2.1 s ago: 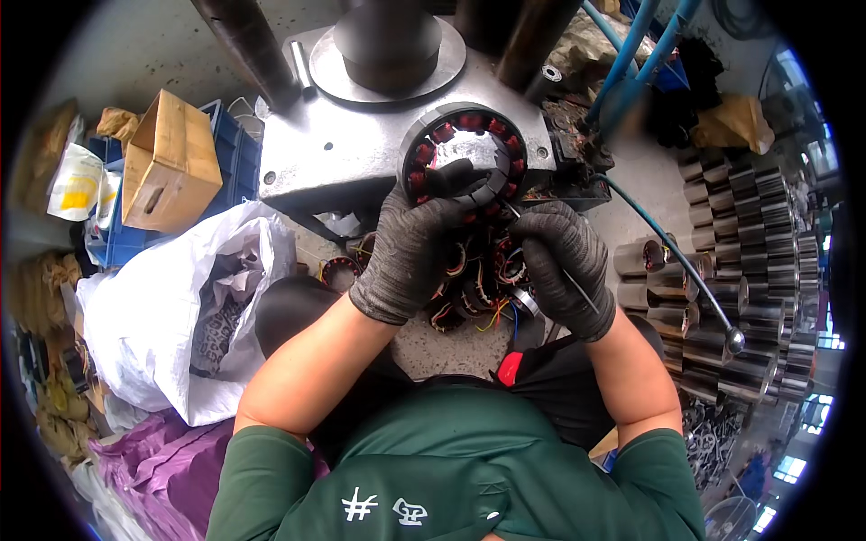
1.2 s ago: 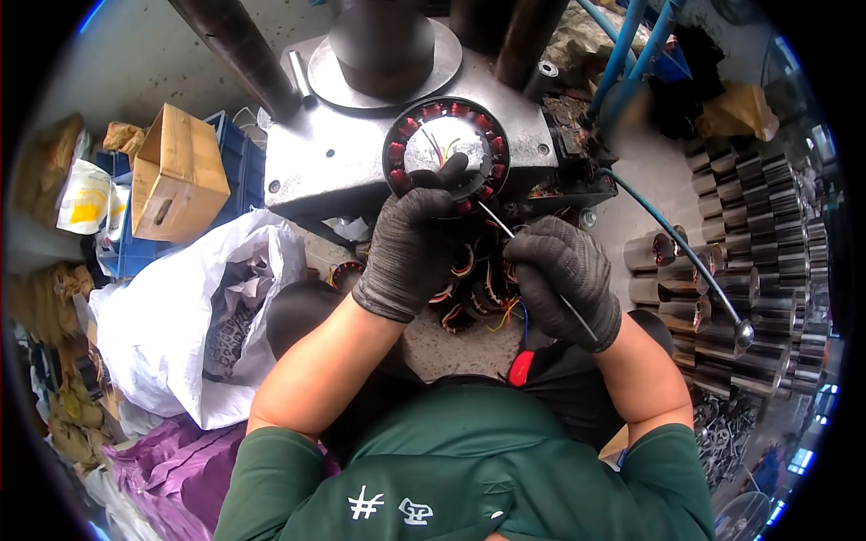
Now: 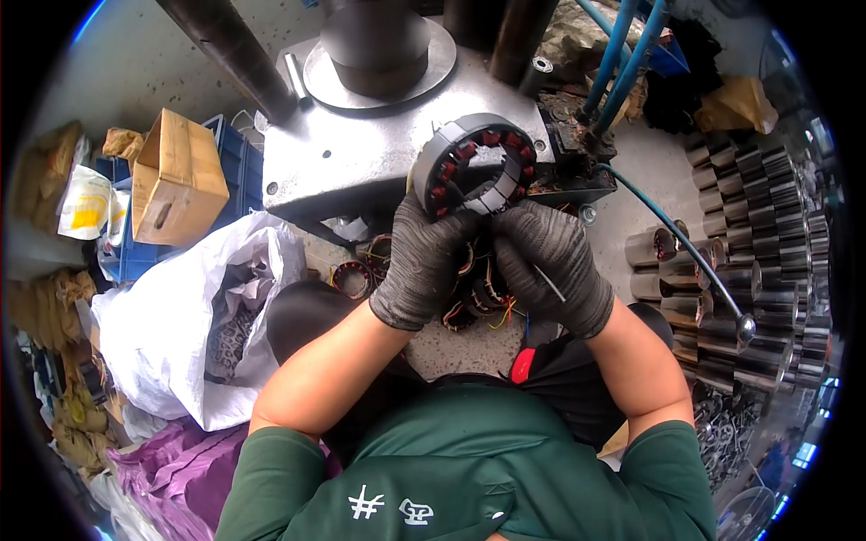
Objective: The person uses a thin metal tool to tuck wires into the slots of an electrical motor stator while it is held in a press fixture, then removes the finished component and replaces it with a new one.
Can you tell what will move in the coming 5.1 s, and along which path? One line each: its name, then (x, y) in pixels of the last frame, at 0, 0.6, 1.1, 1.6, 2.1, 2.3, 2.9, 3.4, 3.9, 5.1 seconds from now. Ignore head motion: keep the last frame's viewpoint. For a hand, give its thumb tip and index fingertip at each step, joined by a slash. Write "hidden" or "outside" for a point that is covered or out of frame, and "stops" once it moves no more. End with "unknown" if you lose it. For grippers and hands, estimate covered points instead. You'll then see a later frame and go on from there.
wound motor stator with coloured leads: (475, 168) (438, 154) (432, 159) (445, 171) (502, 187) (520, 193) (514, 212) (528, 203) (476, 87) outside
left hand: (490, 209)/(466, 155) (429, 199)/(453, 162) (407, 195)/(433, 161) (343, 158)/(438, 152) (486, 242)/(492, 188) (470, 190)/(485, 167) (488, 207)/(493, 191) (518, 261)/(518, 200) (486, 147)/(453, 57) outside
right hand: (503, 247)/(498, 229) (556, 156)/(547, 136) (524, 117)/(523, 105) (500, 165)/(520, 106) (578, 146)/(478, 170) (582, 159)/(513, 156) (560, 191)/(501, 169) (581, 181)/(526, 175) (551, 142)/(500, 134) (491, 261)/(470, 208)

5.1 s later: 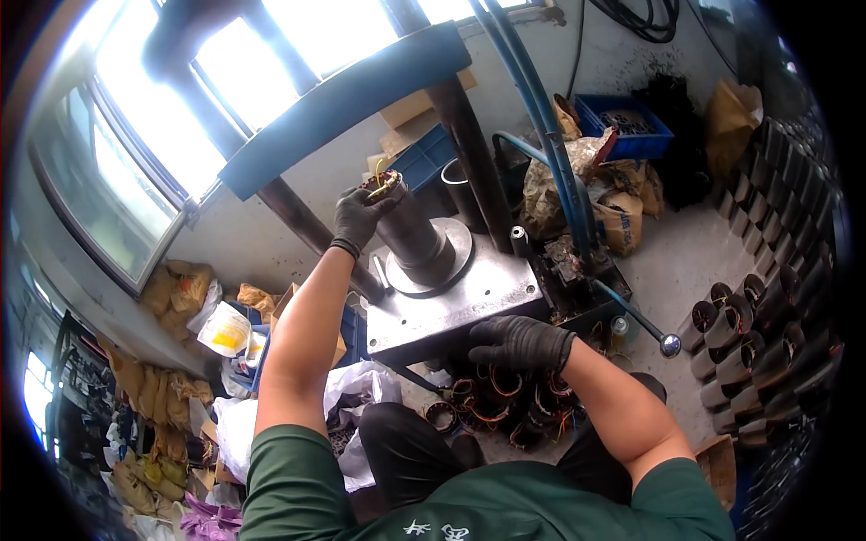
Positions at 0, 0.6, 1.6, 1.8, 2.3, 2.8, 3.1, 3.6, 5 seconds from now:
left hand: (393, 203)/(382, 193) (397, 202)/(383, 195) (401, 209)/(377, 200) (403, 197)/(397, 175) (351, 449)/(355, 442) outside outside outside outside
right hand: (474, 360)/(473, 338) (489, 369)/(490, 348) (499, 375)/(496, 355) (504, 373)/(498, 346) (553, 361)/(544, 362) (604, 344)/(591, 334) (611, 333)/(601, 325) (616, 325)/(613, 319) (603, 336)/(599, 334)

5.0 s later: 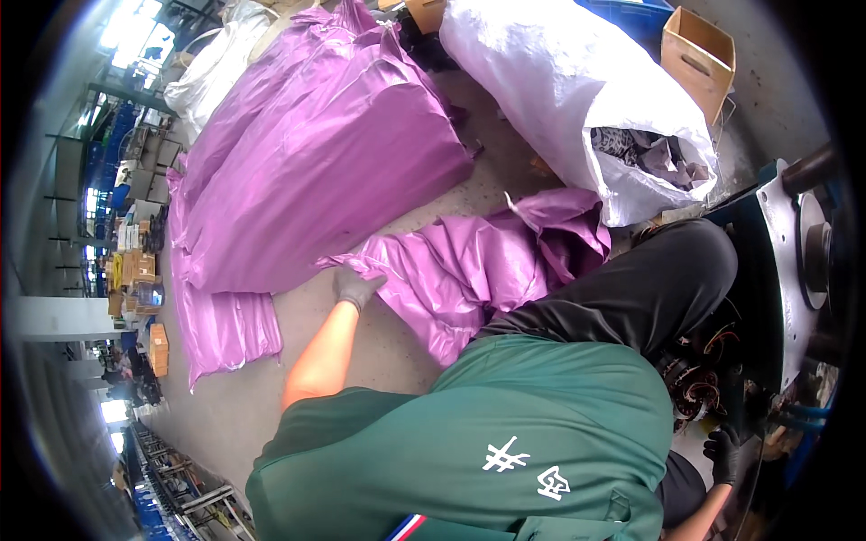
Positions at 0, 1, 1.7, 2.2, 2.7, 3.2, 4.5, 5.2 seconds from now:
limp purple woven sack: (474, 270) (472, 59) (534, 123) (409, 124) (492, 246) (518, 235) (578, 178) (578, 178)
leopard-print cloth: hidden hidden hidden hidden hidden hidden (726, 209) (756, 375)
shiny steel cylindrical sleeve: hidden hidden hidden hidden hidden hidden (700, 200) (737, 359)
left hand: (394, 277)/(363, 257) outside outside (119, 54)/(121, 43) (439, 324)/(432, 325) (585, 261)/(598, 255) (722, 200)/(722, 193) (768, 350)/(763, 358)
right hand: (722, 432)/(722, 424) (734, 409)/(737, 396) (737, 417)/(739, 404) (736, 415)/(738, 401) (733, 426)/(733, 412) (726, 449)/(724, 440) (751, 403)/(757, 383) (755, 408)/(764, 388)

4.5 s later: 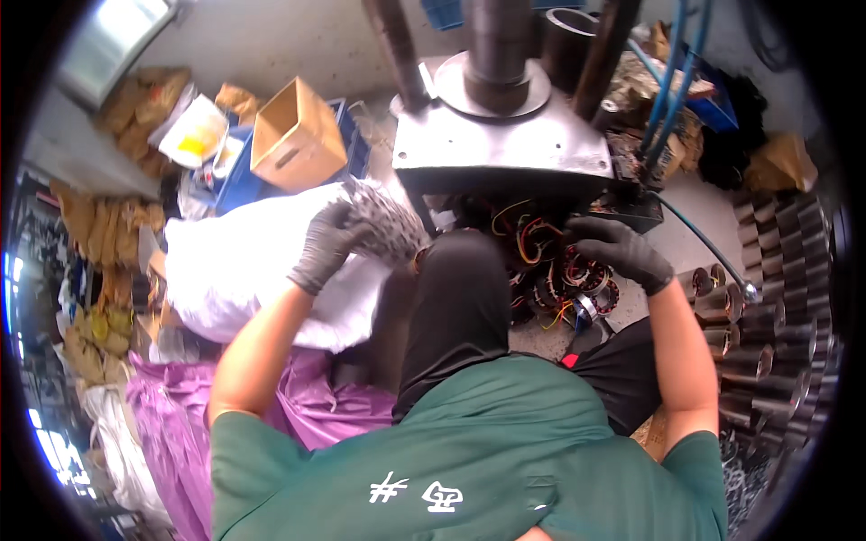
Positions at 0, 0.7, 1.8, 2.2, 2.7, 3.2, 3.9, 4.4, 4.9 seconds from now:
leopard-print cloth: (386, 223) (568, 224) (639, 191) (581, 109) (608, 150) (627, 177) (628, 212) (612, 234) (595, 270)
shiny steel cylindrical sleeve: (388, 226) (559, 226) (633, 216) (588, 115) (579, 119) stops
shiny steel cylindrical sleeve: hidden hidden hidden hidden hidden hidden (386, 294) (546, 176) (564, 230)
plain grey cloth: hidden hidden hidden hidden hidden hidden (385, 294) (557, 176) (560, 230)
left hand: (374, 228)/(372, 221) (543, 208)/(559, 206) (527, 153)/(521, 143) (515, 128)/(504, 121) (604, 191)/(622, 169) (409, 293)/(409, 294) (385, 301)/(380, 286) (546, 211)/(547, 169) (560, 221)/(569, 205)
right hand: (587, 248)/(575, 227) (605, 231)/(593, 208) (680, 166)/(661, 160) (596, 101)/(604, 93) (644, 182)/(622, 172) (667, 202)/(664, 183) (660, 216)/(638, 195) (638, 220)/(608, 182) (618, 244)/(609, 220)

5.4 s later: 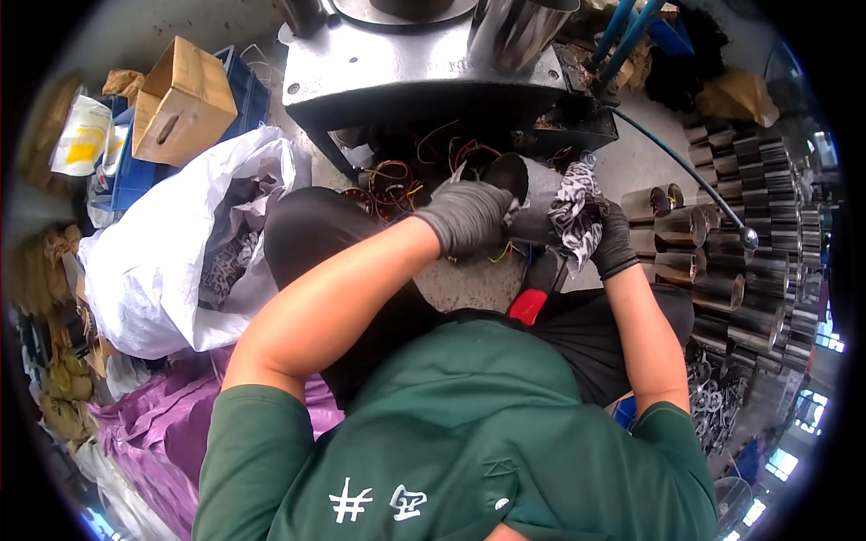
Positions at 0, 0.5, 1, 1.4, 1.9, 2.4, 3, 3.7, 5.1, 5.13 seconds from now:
limp purple woven sack: (318, 403) (318, 403) (318, 403) (318, 403) (302, 401) (311, 404) (313, 408) (309, 386) (231, 364) (231, 364)
leopard-print cloth: (579, 210) (529, 280) (582, 217) (595, 172) (595, 172) (589, 192) (589, 200) (592, 210) (574, 264) (573, 261)
shiny steel cylindrical sleeve: (528, 197) (494, 280) stops
plain grey cloth: (533, 203) (508, 257) (532, 226) (559, 218) (581, 223) (575, 238) (567, 248) (566, 253) (537, 273) (536, 270)
left hand: (494, 239)/(488, 221) (496, 279)/(480, 257) (534, 203)/(525, 162) (489, 148)/(484, 119) (299, 372)/(298, 369) (307, 395)/(299, 396) (308, 415)/(305, 415) (301, 380)/(297, 380) (528, 231)/(544, 193) (531, 233)/(547, 201)
right hand: (583, 196)/(565, 184) (529, 258)/(523, 246) (589, 196)/(572, 165) (609, 140)/(592, 133) (611, 126)/(589, 116) (590, 131)/(569, 121) (587, 147)/(564, 139) (587, 150)/(563, 143) (578, 190)/(559, 175) (574, 191)/(555, 176)

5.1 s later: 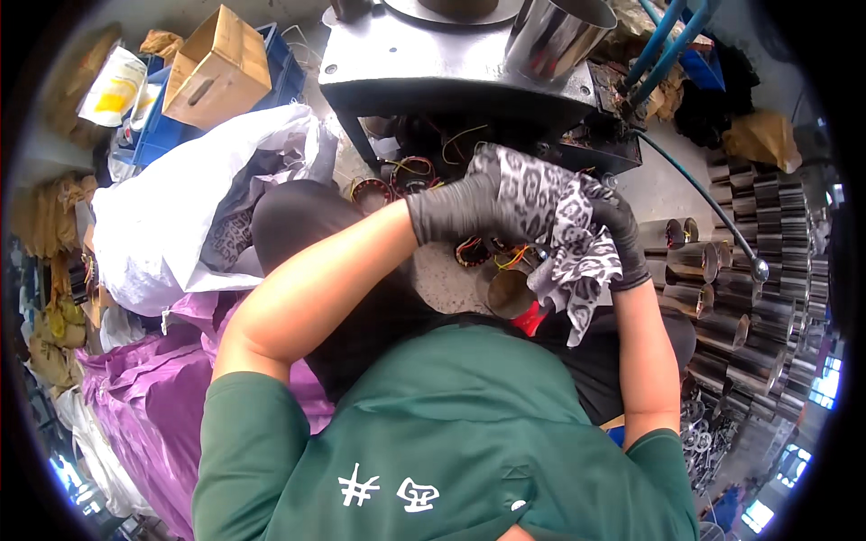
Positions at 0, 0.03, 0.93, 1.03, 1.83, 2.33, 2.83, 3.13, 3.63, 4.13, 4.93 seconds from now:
leopard-print cloth: (585, 277) (584, 274) (525, 275) (519, 274) (503, 292) (517, 209) (281, 181) (235, 213) (263, 200) hidden hidden
leopard-print cloth: (530, 193) (533, 197) (438, 214) (431, 209) (449, 256) (494, 174) (272, 189) (232, 221) (259, 210) hidden hidden
shiny steel cylindrical sleeve: (528, 193) (533, 200) (460, 238) (465, 249) (444, 276) (464, 284) stops
blue press lever with steel ball knob: (705, 193) (705, 193) (705, 193) (705, 193) (705, 193) (705, 193) (705, 193) (705, 193) (710, 188) (707, 133) (709, 133)
left hand: (543, 236)/(563, 201) (546, 238)/(564, 209) (440, 136)/(438, 127) (428, 128)/(426, 114) (443, 241)/(452, 218) (514, 204)/(539, 195) (255, 165)/(251, 164) (245, 182)/(244, 168) (262, 185)/(260, 179) (507, 51)/outside unknown
right hand: (597, 203)/(579, 187) (593, 203)/(575, 187) (512, 227)/(508, 215) (499, 238)/(496, 220) (464, 263)/(458, 239) (548, 132)/(534, 118) (611, 164)/(597, 153) (624, 184)/(613, 174) (737, 265)/(756, 252) (770, 135)/(794, 137) (782, 129)/(782, 125)

